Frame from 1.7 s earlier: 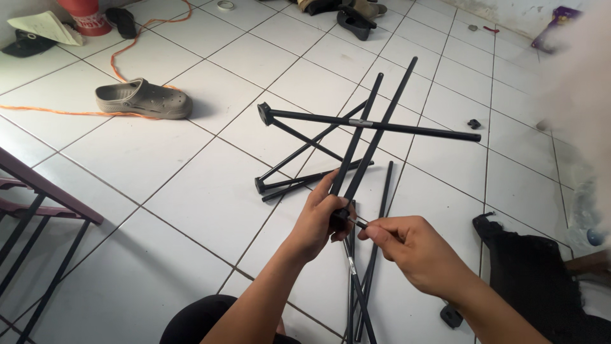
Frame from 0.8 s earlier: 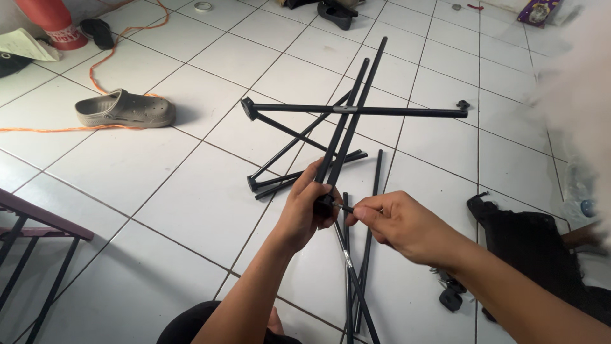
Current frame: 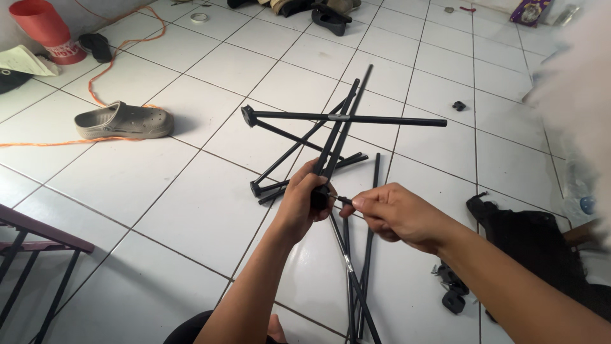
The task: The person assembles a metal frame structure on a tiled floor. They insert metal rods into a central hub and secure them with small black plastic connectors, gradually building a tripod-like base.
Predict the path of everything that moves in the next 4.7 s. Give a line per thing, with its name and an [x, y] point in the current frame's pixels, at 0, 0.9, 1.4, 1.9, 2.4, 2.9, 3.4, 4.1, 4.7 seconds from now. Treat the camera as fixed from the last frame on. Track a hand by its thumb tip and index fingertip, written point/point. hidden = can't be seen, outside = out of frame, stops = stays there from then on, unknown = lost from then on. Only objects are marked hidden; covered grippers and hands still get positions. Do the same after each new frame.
small black screwdriver: [349, 203] [353, 215] [343, 214] [359, 230] [348, 224] [356, 227] [352, 217] [357, 220] [349, 222]
black metal rod: [347, 126] [357, 122] [351, 126] [363, 124] [360, 130] [352, 132] [341, 130] [343, 130] [339, 139]
left hand: [320, 178]/[321, 158] [318, 189]/[321, 163] [318, 193]/[322, 166] [319, 196]/[330, 167] [323, 200]/[330, 171] [321, 196]/[326, 170] [318, 196]/[325, 170] [316, 194]/[321, 166] [312, 200]/[319, 175]
right hand: [353, 197]/[344, 220] [353, 207]/[345, 233] [350, 224]/[354, 214] [352, 214]/[346, 240] [351, 232]/[346, 237] [356, 219]/[356, 239] [349, 220]/[339, 229] [352, 208]/[352, 241] [347, 226]/[358, 229]

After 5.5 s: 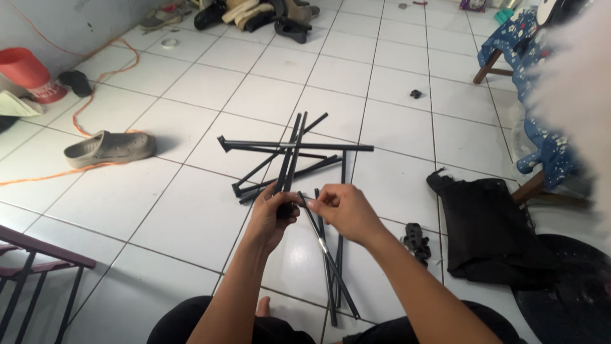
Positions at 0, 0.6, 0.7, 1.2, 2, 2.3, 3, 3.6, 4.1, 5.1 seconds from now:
black folding metal frame: [279, 161] [281, 153] [281, 159] [292, 157] [296, 165] [294, 160] [279, 145] [276, 150] stops
small black screwdriver: [313, 204] [324, 206] [321, 215] [315, 221] [309, 228] [311, 218] [310, 190] [310, 193] [312, 194] [319, 192]
black metal rod: [296, 155] [294, 145] [294, 150] [303, 152] [305, 165] [305, 158] [292, 145] stops
left hand: [291, 193]/[291, 186] [289, 194]/[288, 180] [286, 197]/[286, 180] [293, 208]/[291, 188] [292, 216]/[291, 196] [291, 206]/[291, 188] [276, 173]/[290, 176] [278, 177]/[290, 169] stops
right hand: [308, 203]/[319, 214] [432, 172]/[437, 154] [412, 181]/[422, 158] [314, 216]/[314, 239] [308, 220]/[323, 241] [309, 214]/[324, 229] [308, 180]/[325, 202] [307, 195]/[320, 198] [311, 195]/[325, 203] [307, 194]/[312, 191]

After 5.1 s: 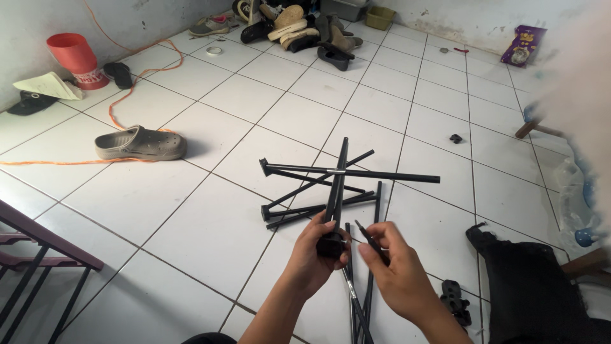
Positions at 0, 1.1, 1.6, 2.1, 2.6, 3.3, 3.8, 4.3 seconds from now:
black folding metal frame: [323, 186] [327, 187] [322, 189] [321, 191] [325, 193] [333, 201] [349, 199] [340, 194]
small black screwdriver: [373, 244] [395, 237] [414, 235] [420, 238] [454, 244] [472, 317] [475, 316] [471, 305]
black metal rod: [342, 183] [346, 187] [340, 188] [338, 190] [334, 193] [337, 207] [351, 207] [341, 201]
small silver screw: [352, 239] [364, 243] [400, 244] [408, 246] [428, 254] hidden hidden hidden
left hand: [330, 221]/[338, 210] [329, 222]/[341, 212] [326, 224]/[336, 213] [321, 222]/[330, 217] [321, 224]/[328, 215] [319, 238]/[322, 228] [321, 243]/[327, 235] [343, 260]/[333, 222]
right hand: [361, 244]/[364, 240] [378, 243]/[368, 242] [412, 238]/[394, 246] [419, 241]/[404, 250] [438, 255]/[434, 251] [458, 317]/[464, 320] [464, 324]/[467, 323] [463, 303]/[468, 309]

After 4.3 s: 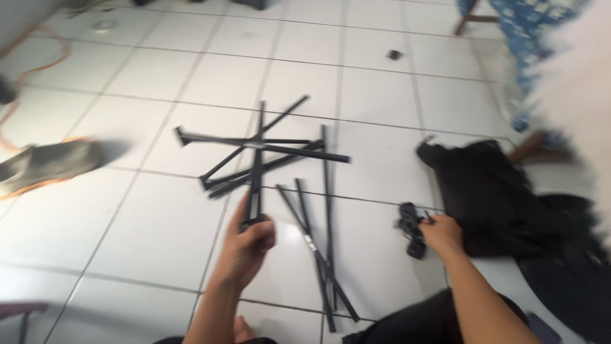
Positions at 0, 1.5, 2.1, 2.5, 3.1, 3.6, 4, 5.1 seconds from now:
black folding metal frame: [254, 156] [234, 142] [229, 144] [219, 138] [207, 136] [206, 136] [205, 134] [177, 136]
small black screwdriver: [430, 219] [314, 208] [388, 238] [378, 234] [372, 234] [367, 235] [363, 235] hidden
black metal rod: [260, 162] [241, 125] [284, 239] [284, 239] [341, 247] [359, 212] [359, 216] [356, 207]
black metal rod: [328, 215] [328, 215] [389, 223] [382, 215] [351, 230] [364, 212] [364, 216] [359, 208]
crossed pair of black rods: [310, 243] [310, 243] [310, 243] [310, 243] [310, 243] [310, 243] [310, 243] [358, 210]
left hand: [271, 225]/[260, 187] [259, 227]/[231, 174] [249, 223]/[232, 183] [241, 221]/[224, 184] [229, 219]/[211, 183] [227, 219]/[208, 184] [223, 216]/[207, 182] [204, 212]/[182, 182]
right hand: [421, 220]/[428, 223] [306, 213]/[302, 212] [380, 239]/[393, 235] [369, 236]/[384, 235] [342, 256]/[354, 261] [367, 226]/[376, 215] [362, 236]/[374, 230] [352, 216]/[361, 206]

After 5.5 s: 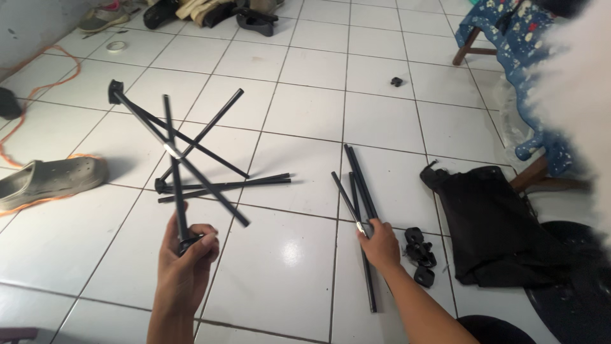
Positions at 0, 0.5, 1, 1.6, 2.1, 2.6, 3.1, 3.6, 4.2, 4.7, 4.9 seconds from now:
black folding metal frame: [181, 156] [185, 174] [198, 171] [205, 172] [218, 173] [226, 176] [229, 178] [228, 180] [231, 179] [217, 181] [224, 180]
small black screwdriver: hidden [311, 215] [293, 262] [317, 257] [308, 273] [301, 281] [306, 281] [298, 285] [279, 296] [292, 284] [282, 286]
crossed pair of black rods: [362, 230] [356, 245] stops
left hand: [211, 239]/[190, 203] [223, 262]/[210, 219] [207, 260]/[224, 222] [272, 292]/[239, 226] [288, 292]/[248, 225] [295, 297]/[255, 229] [297, 295]/[257, 231] [296, 295]/[256, 232] [295, 298]/[256, 235] [295, 289]/[245, 235] [293, 289]/[248, 233]
right hand: [359, 232]/[371, 221] [311, 227]/[305, 217] [283, 269]/[283, 258] [311, 267]/[311, 254] [299, 287]/[304, 279] [292, 296]/[299, 282] [292, 289]/[314, 296] [281, 291]/[314, 301] [277, 311]/[298, 297] [280, 277]/[292, 305] [280, 285]/[295, 303]

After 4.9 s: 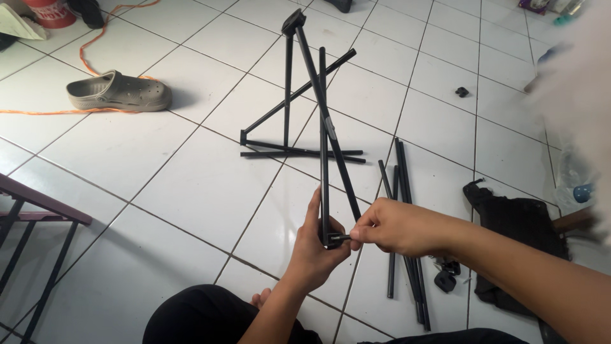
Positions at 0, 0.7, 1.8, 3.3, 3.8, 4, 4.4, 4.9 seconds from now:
black folding metal frame: [312, 129] [321, 124] [333, 117] [323, 127] [336, 130] [338, 131] [333, 132] [323, 111]
small black screwdriver: [349, 237] [358, 221] [362, 207] [359, 222] [357, 197] [355, 206] [349, 209] [342, 184]
left hand: [351, 244]/[319, 184] [348, 229]/[325, 172] [351, 214]/[328, 162] [351, 223]/[324, 171] [347, 206]/[322, 156] [344, 211]/[322, 160] [343, 223]/[317, 171] [341, 199]/[310, 149]
right hand: [350, 235]/[357, 255] [360, 226]/[374, 230] [358, 212]/[366, 218] [353, 224]/[375, 229] [368, 193]/[374, 211] [365, 200]/[370, 213] [360, 212]/[355, 215] [353, 188]/[348, 185]

